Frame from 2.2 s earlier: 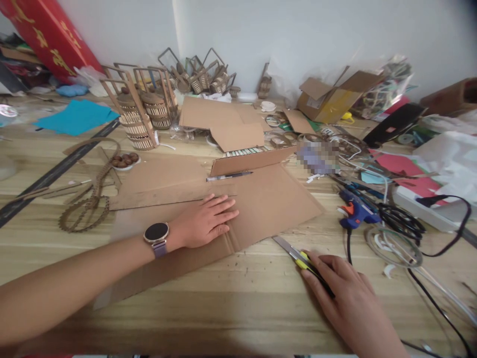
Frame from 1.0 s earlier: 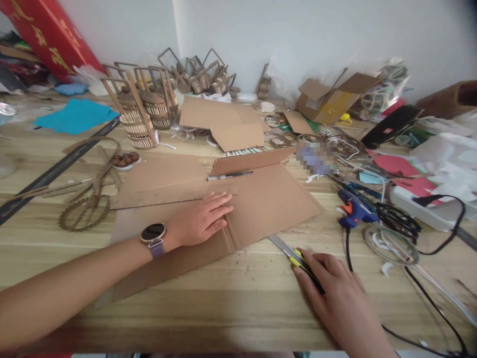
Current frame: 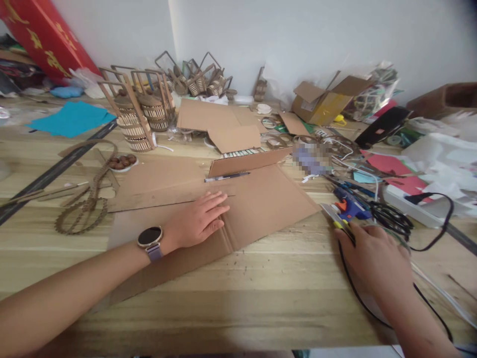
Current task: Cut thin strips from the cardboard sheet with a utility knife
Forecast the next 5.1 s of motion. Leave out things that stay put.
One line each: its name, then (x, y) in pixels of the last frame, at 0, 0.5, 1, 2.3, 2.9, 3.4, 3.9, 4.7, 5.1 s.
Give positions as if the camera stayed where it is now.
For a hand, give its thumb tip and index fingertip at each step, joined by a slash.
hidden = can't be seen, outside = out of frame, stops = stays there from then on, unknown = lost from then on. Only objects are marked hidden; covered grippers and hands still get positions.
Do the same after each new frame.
yellow and black utility knife: (344, 228) (342, 231) (315, 240) (288, 248) (278, 251) (274, 253) (269, 260) (269, 266) (263, 262)
left hand: (223, 223)/(230, 209) (224, 223)/(229, 210) (223, 222)/(229, 209) (236, 224)/(239, 213) (236, 223)/(240, 213) (235, 221)/(239, 212) stops
right hand: (338, 230)/(345, 236) (334, 228)/(340, 233) (306, 239)/(308, 232) (282, 248)/(279, 233) (273, 253)/(270, 238) (270, 257)/(266, 241) (266, 261)/(261, 245) (263, 267)/(260, 249) (261, 267)/(258, 248)

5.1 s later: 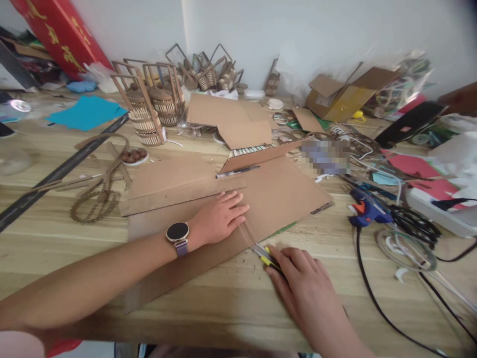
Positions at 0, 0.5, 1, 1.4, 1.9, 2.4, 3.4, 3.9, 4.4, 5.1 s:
yellow and black utility knife: (274, 263) (284, 263) (279, 254) (275, 252) (275, 261) (267, 265) (247, 267) (234, 275) (224, 290) (182, 319)
black pen: (238, 171) (238, 171) (235, 168) (235, 168) (235, 168) (235, 168) (232, 163) stops
left hand: (246, 217)/(249, 207) (217, 233)/(228, 218) (222, 229)/(232, 216) (223, 229)/(232, 216) (223, 229)/(232, 217) (223, 229)/(232, 216) (226, 220)/(233, 208) stops
right hand: (271, 267)/(267, 248) (276, 260)/(274, 246) (276, 256)/(273, 243) (274, 258)/(273, 245) (271, 265)/(271, 248) (265, 273)/(264, 252) (253, 275)/(250, 254) (242, 282)/(239, 261) (234, 296)/(231, 273) (199, 313)/(196, 294)

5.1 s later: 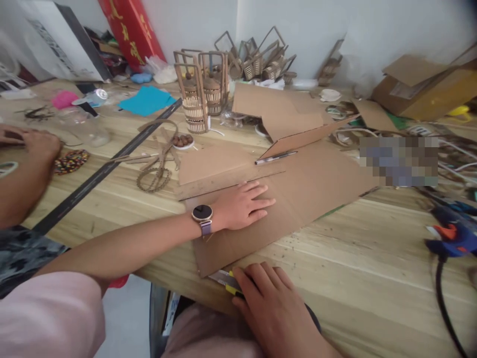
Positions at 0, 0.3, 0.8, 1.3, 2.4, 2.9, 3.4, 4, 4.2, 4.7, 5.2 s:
yellow and black utility knife: (240, 289) (240, 288) (243, 284) (284, 283) (324, 284) stops
large cardboard sheet: (268, 189) (268, 189) (268, 189) (268, 189) (260, 188) (274, 171) (291, 141) stops
thin cardboard strip: hidden hidden hidden hidden (328, 225) (328, 225) (328, 225) (338, 198) (347, 178) hidden outside
black pen: (277, 157) (277, 157) (277, 157) (277, 157) (280, 157) (311, 131) (330, 115) (312, 138) stops
left hand: (266, 212)/(273, 202) (265, 213)/(274, 202) (266, 215)/(274, 202) (265, 216)/(270, 204) (198, 201)/(194, 198) (210, 162)/(206, 157) (232, 125)/(233, 120) (225, 133)/(223, 127) (233, 125)/(235, 109) (312, 187)/(310, 188) (331, 174)/(321, 178)
right hand: (233, 292)/(233, 274) (236, 286)/(233, 273) (234, 286)/(233, 269) (282, 291)/(270, 269) (363, 173)/(364, 170) (422, 155)/(417, 158) (415, 135)/(418, 133) (320, 215)/(319, 219) (321, 205)/(317, 205) (377, 174)/(372, 172) (348, 122)/(341, 135)

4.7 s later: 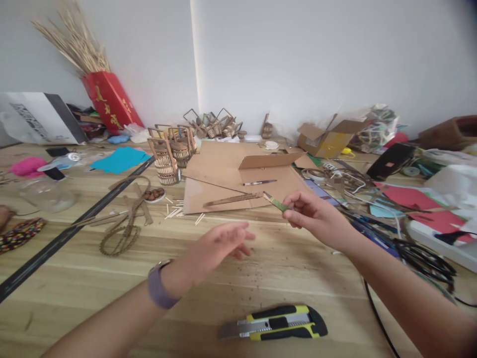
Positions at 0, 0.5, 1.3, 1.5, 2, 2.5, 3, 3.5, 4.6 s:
yellow and black utility knife: (274, 323) (274, 323) (263, 325) (242, 320) (304, 241) (307, 248) stops
thin cardboard strip: (267, 197) (278, 202) (217, 201) (215, 199) (216, 204) (230, 205) (231, 203) (228, 203) (235, 203)
left hand: (245, 229)/(251, 227) (261, 215)/(261, 217) (226, 235)/(230, 242) (217, 229)/(223, 233) (231, 243)/(237, 247) (239, 258)/(240, 256) (245, 265)/(241, 263) (245, 267)/(243, 271) (247, 269)/(241, 288)
right hand: (282, 213)/(285, 210) (265, 177)/(265, 185) (273, 341)/(253, 333) (253, 333)/(236, 323) (297, 241)/(297, 236) (243, 276)/(237, 273) (243, 272)/(245, 281) (240, 277)/(240, 279) (247, 271)/(243, 276)

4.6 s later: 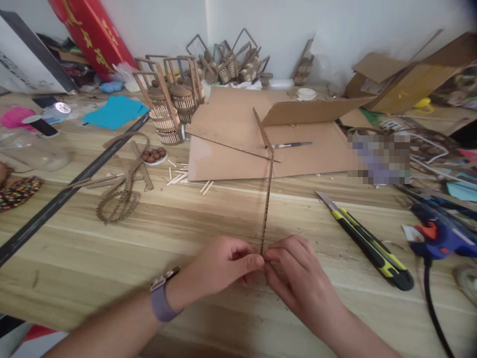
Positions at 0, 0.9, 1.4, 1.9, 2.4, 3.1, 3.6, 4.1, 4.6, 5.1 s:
thin cardboard strip: (271, 174) (270, 174) (270, 174) (273, 175) (262, 171) (268, 172) (267, 171) (257, 174) (264, 172) (262, 176)
left hand: (270, 260)/(257, 274) (256, 266)/(252, 275) (256, 268)/(261, 279) (256, 272)/(254, 288) (257, 261)/(253, 269) (256, 259)/(255, 271) (259, 252)/(255, 268) (257, 257)/(258, 275) (262, 258)/(260, 265) (258, 258)/(258, 271)
right hand: (268, 260)/(263, 265) (268, 261)/(262, 268) (274, 264)/(270, 272) (280, 262)/(279, 272) (274, 264)/(269, 270) (279, 265)/(273, 273) (267, 262)/(261, 262) (276, 255)/(270, 256) (271, 261)/(264, 261) (272, 258)/(265, 262)

